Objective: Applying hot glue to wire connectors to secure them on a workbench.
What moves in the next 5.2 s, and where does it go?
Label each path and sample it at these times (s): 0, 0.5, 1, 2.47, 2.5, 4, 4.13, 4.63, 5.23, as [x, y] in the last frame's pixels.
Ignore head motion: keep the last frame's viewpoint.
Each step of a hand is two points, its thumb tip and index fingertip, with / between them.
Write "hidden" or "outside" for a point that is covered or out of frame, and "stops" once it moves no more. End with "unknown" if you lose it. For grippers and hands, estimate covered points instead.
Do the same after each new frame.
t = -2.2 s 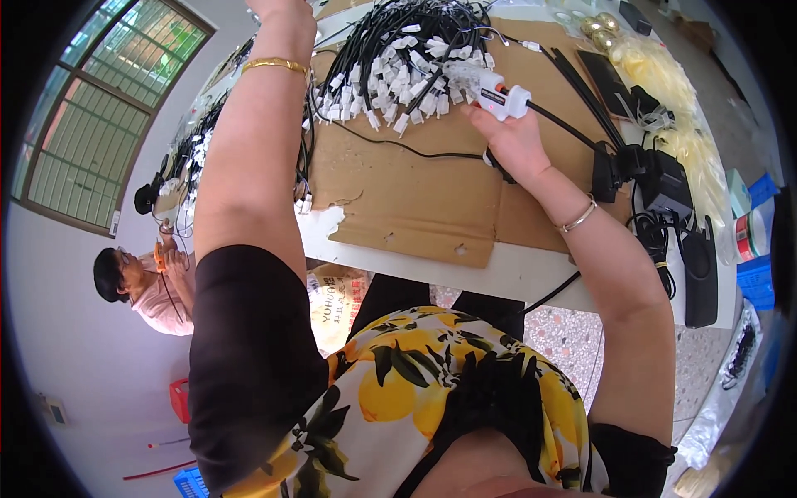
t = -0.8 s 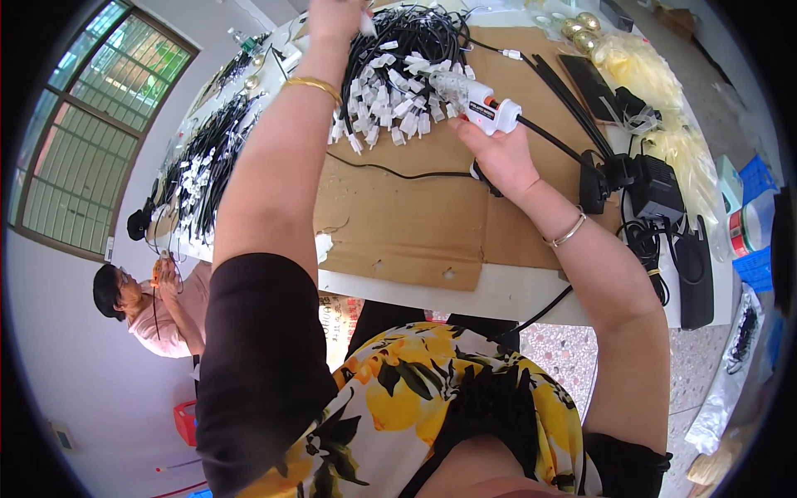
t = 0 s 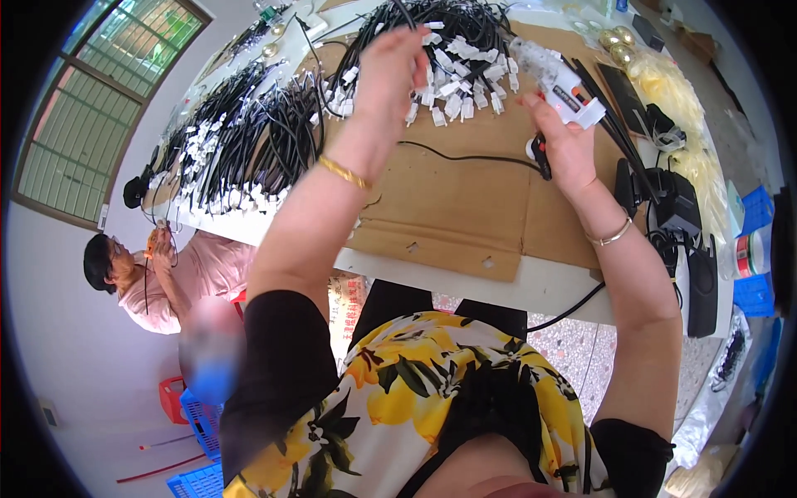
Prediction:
white hot glue gun: [560, 87] [549, 106] [527, 123] [531, 131] [532, 132] [496, 138] stops
black cable with white connector: [405, 15] [395, 61] [392, 71] [428, 62] [425, 63] [431, 67] stops
left hand: [414, 39]/[424, 36] [437, 117]/[435, 82] [431, 132]/[431, 118] [432, 123]/[430, 114] [430, 122]/[428, 113] [426, 130]/[425, 115] stops
right hand: [530, 99]/[525, 98] [516, 121]/[511, 124] [503, 148]/[503, 145] [507, 156]/[508, 150] [506, 156]/[506, 150] [475, 164]/[481, 149] [475, 163]/[480, 151] [477, 162]/[484, 151] [482, 163]/[488, 151]

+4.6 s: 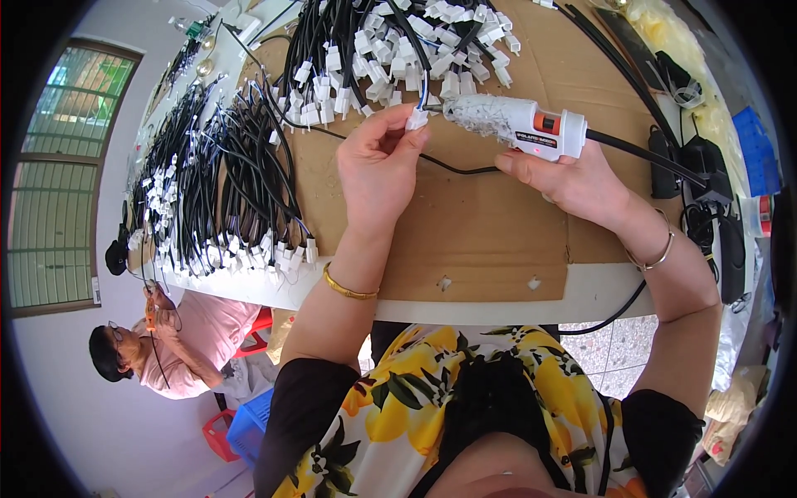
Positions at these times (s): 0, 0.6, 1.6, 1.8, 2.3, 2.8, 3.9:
black cable with white connector: [415, 44] [417, 45] [425, 56] [427, 57] [430, 63] [432, 64] [440, 68]
right hand: [505, 165]/[505, 143] [508, 162]/[508, 141] [507, 158]/[514, 151] [506, 157]/[513, 151] [507, 155]/[514, 154] [508, 152]/[516, 149] [508, 148]/[519, 148]

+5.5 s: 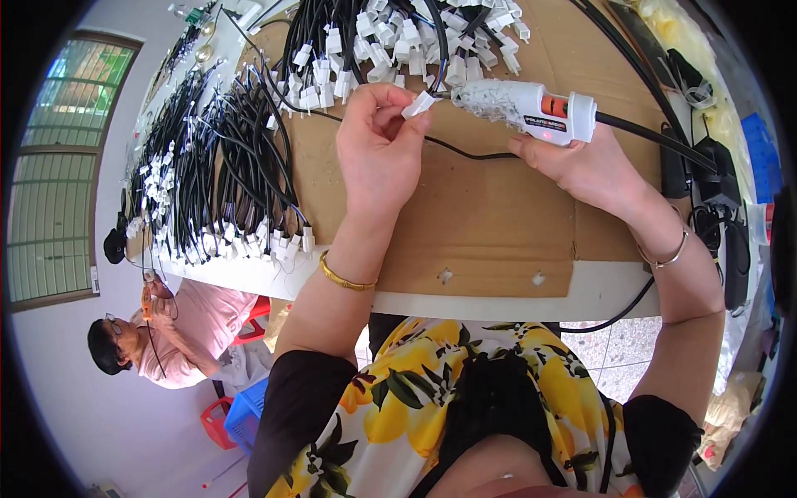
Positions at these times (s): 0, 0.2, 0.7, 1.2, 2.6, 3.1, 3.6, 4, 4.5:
black cable with white connector: [442, 40] [444, 40] [443, 37] [444, 40] [448, 35] [449, 31] [449, 32] [442, 28] [464, 31]
left hand: [425, 115]/[405, 101] [423, 111]/[403, 98] [424, 112]/[405, 98] [424, 116]/[406, 104] [427, 112]/[403, 99] [419, 106]/[407, 95] [424, 108]/[424, 104] [415, 105]/[407, 93] [417, 104]/[417, 95]

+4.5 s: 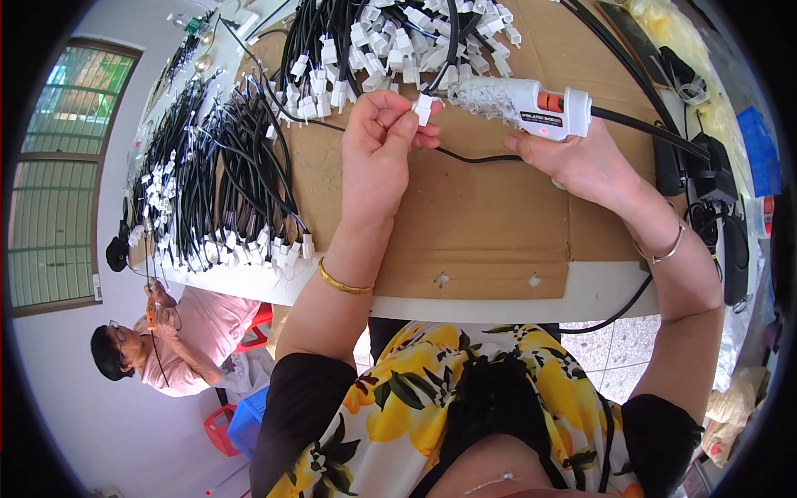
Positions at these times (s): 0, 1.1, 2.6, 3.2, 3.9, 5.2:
black cable with white connector: [455, 39] [459, 36] [472, 44] [473, 43] [465, 36] [439, 33]
left hand: [410, 112]/[410, 103] [412, 112]/[412, 101] [409, 115]/[408, 100] [408, 110]/[409, 94] [397, 104]/[415, 98] [387, 106]/[413, 103]

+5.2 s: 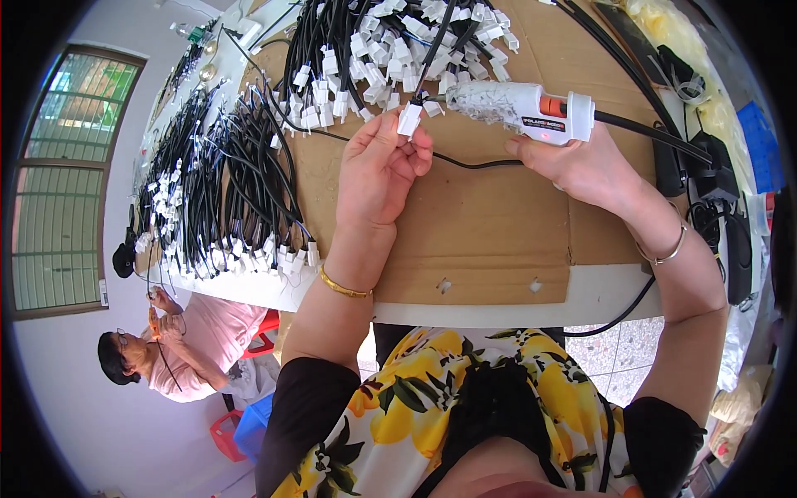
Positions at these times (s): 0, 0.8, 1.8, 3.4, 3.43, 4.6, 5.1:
white hot glue gun: [527, 110] [531, 107] [526, 111] [557, 80] [560, 77] [554, 67] [568, 75]
left hand: [389, 115]/[414, 111] [398, 116]/[414, 105] [406, 123]/[400, 104] [392, 116]/[374, 109] [389, 114]/[372, 107] unknown
right hand: [515, 144]/[524, 137] [515, 143]/[524, 136] [514, 148]/[522, 137] [529, 121]/[533, 125] [532, 118]/[534, 121] [524, 92]/[525, 94] [530, 89]/[534, 106]

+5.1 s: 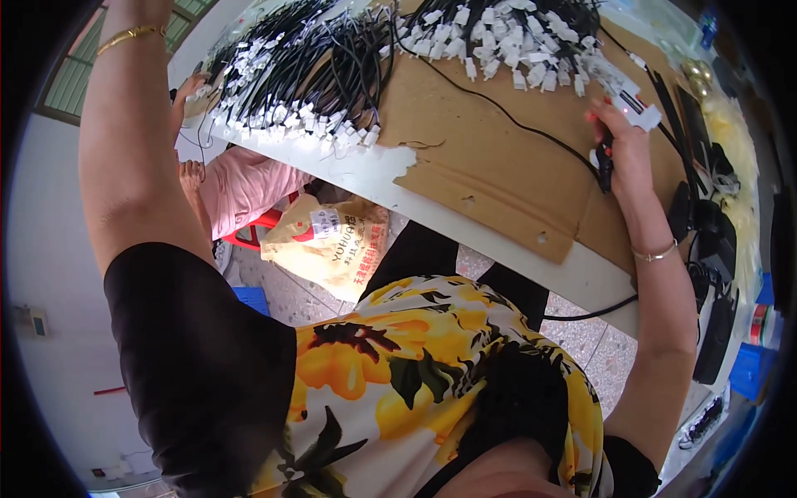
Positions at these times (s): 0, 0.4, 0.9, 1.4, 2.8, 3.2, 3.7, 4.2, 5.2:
white hot glue gun: [628, 105] [639, 110] [630, 103] [630, 105] [625, 102] [625, 102] [627, 103] [622, 101] [608, 102]
black cable with white connector: hidden hidden [267, 91] [303, 95] [397, 82] [393, 85] [399, 90] [389, 86] [395, 74]
right hand: [597, 101]/[595, 115] [615, 116]/[613, 113] [614, 109]/[609, 122] [606, 110]/[607, 113] [603, 114]/[598, 116] [603, 114]/[598, 116] [602, 115]/[597, 116] [600, 110]/[599, 114] [587, 117]/[583, 125]

